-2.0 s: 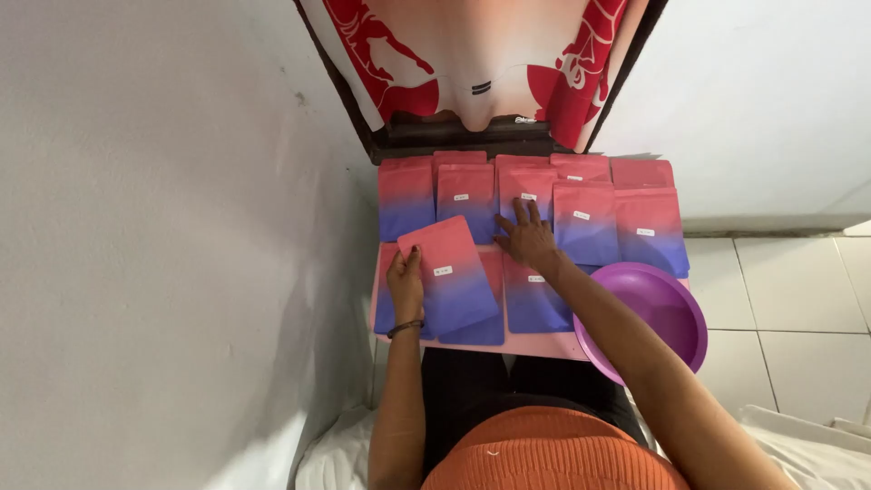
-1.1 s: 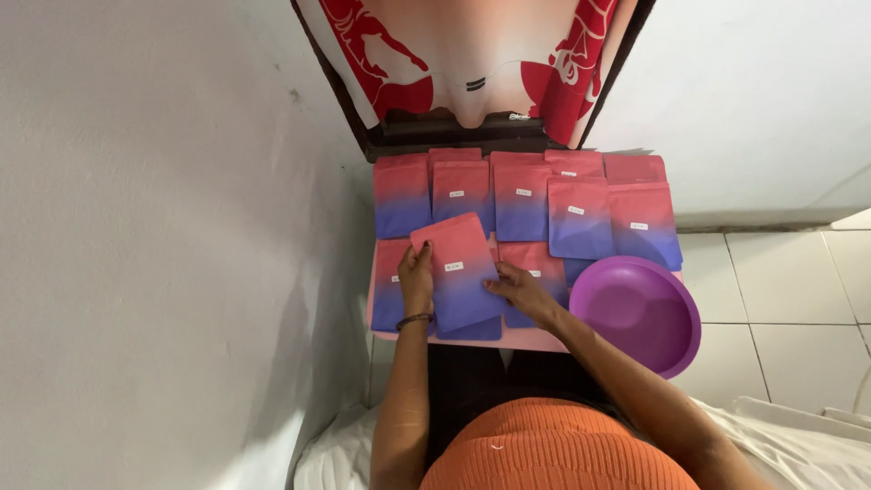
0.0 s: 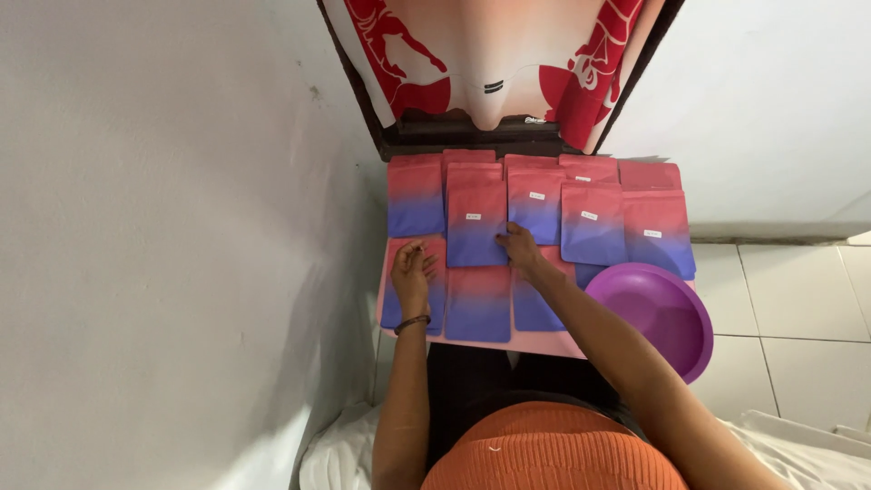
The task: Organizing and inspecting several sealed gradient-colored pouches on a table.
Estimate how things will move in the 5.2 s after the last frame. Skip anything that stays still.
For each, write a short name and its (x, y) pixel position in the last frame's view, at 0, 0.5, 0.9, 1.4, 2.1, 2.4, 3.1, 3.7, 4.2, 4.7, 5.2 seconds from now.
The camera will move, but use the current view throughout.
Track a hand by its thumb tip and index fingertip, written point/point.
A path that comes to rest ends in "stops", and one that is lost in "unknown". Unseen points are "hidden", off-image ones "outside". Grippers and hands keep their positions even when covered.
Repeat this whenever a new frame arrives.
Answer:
pink-to-blue gradient pouch with white label: (593, 223) (593, 223) (593, 223) (593, 223) (593, 223) (598, 220) (604, 212) (536, 265) (553, 278) (553, 285) (550, 294)
left hand: (420, 251)/(422, 243) (418, 252)/(422, 243) (423, 251)/(427, 243) (437, 249)/(440, 242) (444, 247)/(446, 240) (446, 249)/(448, 242) (460, 248)/(462, 241) (505, 247)/(506, 244) (522, 255)/(522, 258) (512, 253)/(513, 261) (517, 254)/(516, 264)
right hand: (498, 239)/(495, 230) (497, 236)/(497, 227) (507, 240)/(503, 226) (589, 222)/(593, 210) (626, 220)/(626, 215) (620, 220)/(629, 213) (622, 216)/(627, 218) (560, 259)/(560, 254) (565, 253)/(569, 258) (568, 245)/(571, 250) (566, 251)/(565, 241)

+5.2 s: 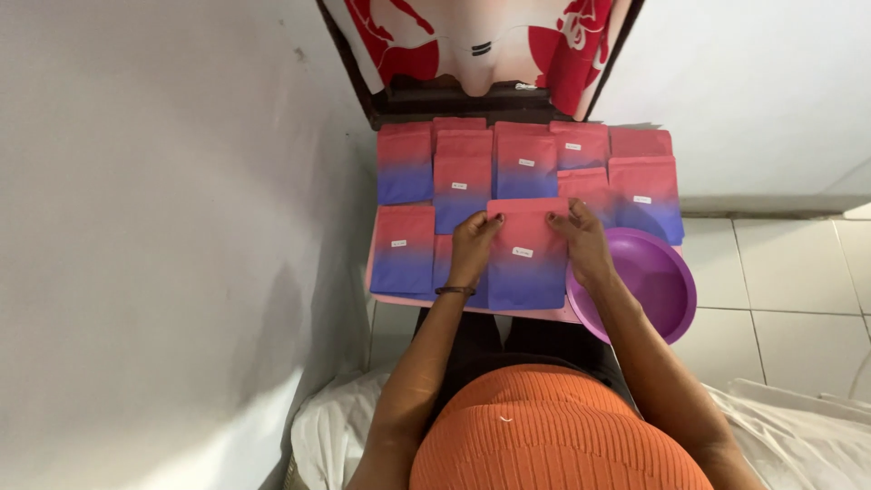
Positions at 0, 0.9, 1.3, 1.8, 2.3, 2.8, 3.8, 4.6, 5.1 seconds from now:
pink-to-blue gradient pouch with white label: (527, 255) (521, 266) (521, 266) (516, 256) (507, 246) (531, 225) (519, 207) (532, 208) (523, 225)
left hand: (500, 220)/(499, 230) (501, 220)/(504, 214) (496, 222)/(501, 216) (485, 218)/(487, 216) (473, 212)/(474, 222) (517, 234)/(510, 220) (515, 233)/(503, 217) (521, 245)/(513, 222) (507, 229)/(501, 213)
right hand: (547, 215)/(547, 205) (542, 228)/(541, 208) (540, 227)/(545, 206) (517, 237)/(526, 212) (509, 246)/(515, 227) (539, 227)/(541, 220) (529, 240)/(536, 234) (539, 223)/(545, 222) (530, 239)/(538, 236)

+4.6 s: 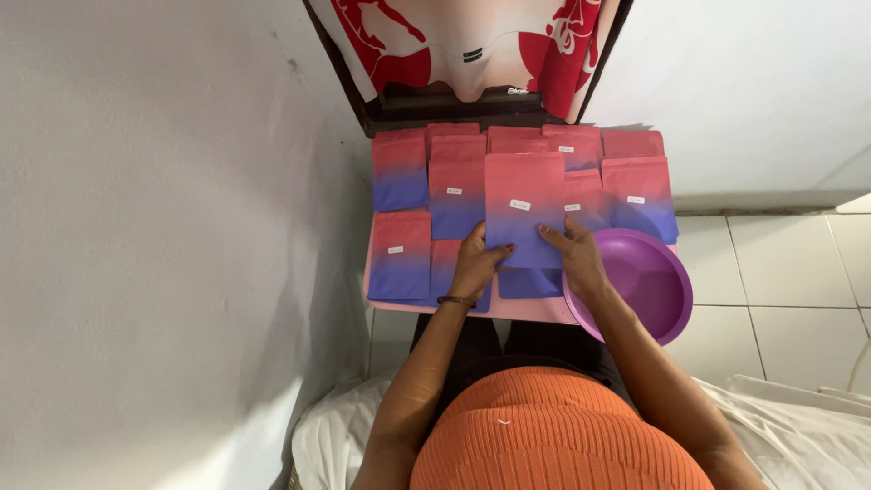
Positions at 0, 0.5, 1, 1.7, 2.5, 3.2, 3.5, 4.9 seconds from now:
pink-to-blue gradient pouch with white label: (525, 210) (516, 227) (530, 240) (526, 261) (525, 272) (516, 258) (522, 251) (520, 221)
left hand: (516, 247)/(507, 225) (501, 232)/(495, 216) (515, 241)/(511, 226) (515, 240)/(512, 230) (513, 237)/(510, 227) (491, 229)/(491, 218) stops
right hand: (532, 225)/(538, 223) (524, 241)/(531, 238) (552, 220)/(549, 219) (531, 227)/(535, 220) (527, 239)/(533, 226) (535, 236)/(537, 235) (543, 227)/(542, 222) (532, 237)/(534, 226)

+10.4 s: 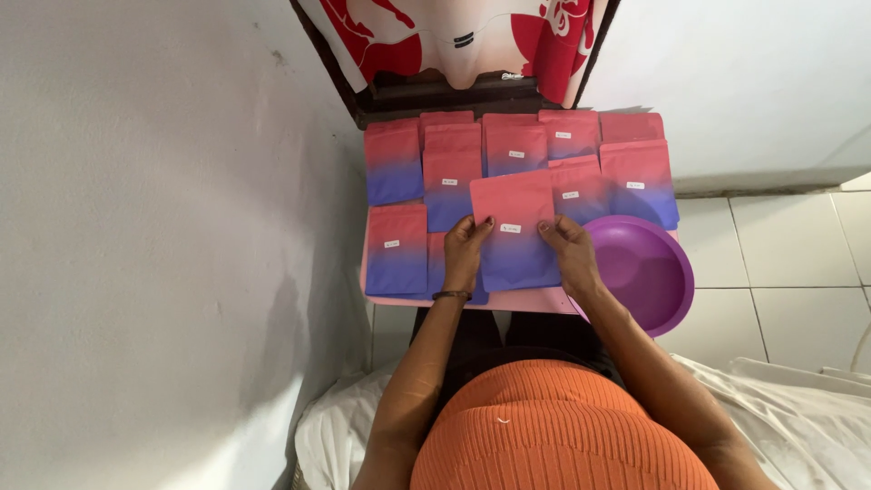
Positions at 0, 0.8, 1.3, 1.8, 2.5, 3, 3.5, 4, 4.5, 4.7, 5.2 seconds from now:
pink-to-blue gradient pouch with white label: (517, 231) (558, 181) (587, 157) (580, 165) (579, 170) (579, 178) stops
left hand: (492, 221)/(492, 218) (476, 219)/(478, 210) (466, 220)/(467, 211) (462, 219)/(465, 211) (466, 224)/(469, 216) (469, 226)/(471, 218) stops
right hand: (540, 224)/(539, 228) (579, 191)/(595, 192) (609, 161)/(612, 163) (599, 174)/(601, 169) (605, 173)/(615, 162) (627, 175)/(628, 163) (654, 202)/(677, 191) (653, 208)/(670, 202) (658, 209)/(666, 204) (665, 203)/(672, 199) (675, 203)/(679, 200)

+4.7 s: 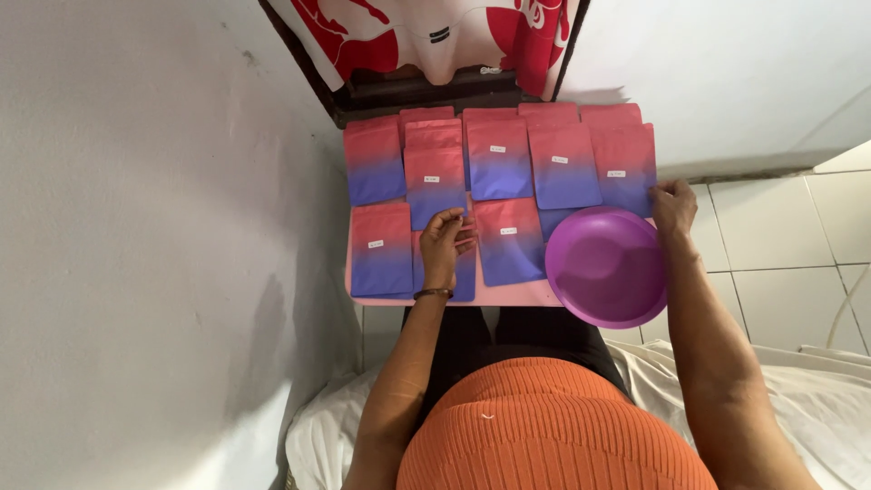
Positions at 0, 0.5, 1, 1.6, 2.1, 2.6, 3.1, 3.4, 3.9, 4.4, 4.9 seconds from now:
pink-to-blue gradient pouch with white label: (623, 173) (628, 172) (634, 166) (651, 150) (594, 177) (538, 202) (523, 217) (519, 218) (517, 228) (515, 230) (509, 239)
left hand: (460, 221)/(461, 212) (460, 222)/(462, 214) (463, 224)/(466, 214) (466, 222)/(469, 215) (489, 219)/(489, 209) (496, 218)/(496, 212) (495, 226)/(490, 213) (495, 227)/(489, 211) (495, 223)/(493, 222) stops
right hand: (649, 189)/(655, 185) (659, 188)/(663, 186) (670, 182)/(672, 178) (684, 184)/(691, 176) (635, 189)/(645, 186) (581, 201)/(582, 195) (563, 212)/(564, 207) (560, 214)/(558, 207) (548, 216)/(545, 212) (542, 213)/(540, 217) (523, 211)/(522, 213)

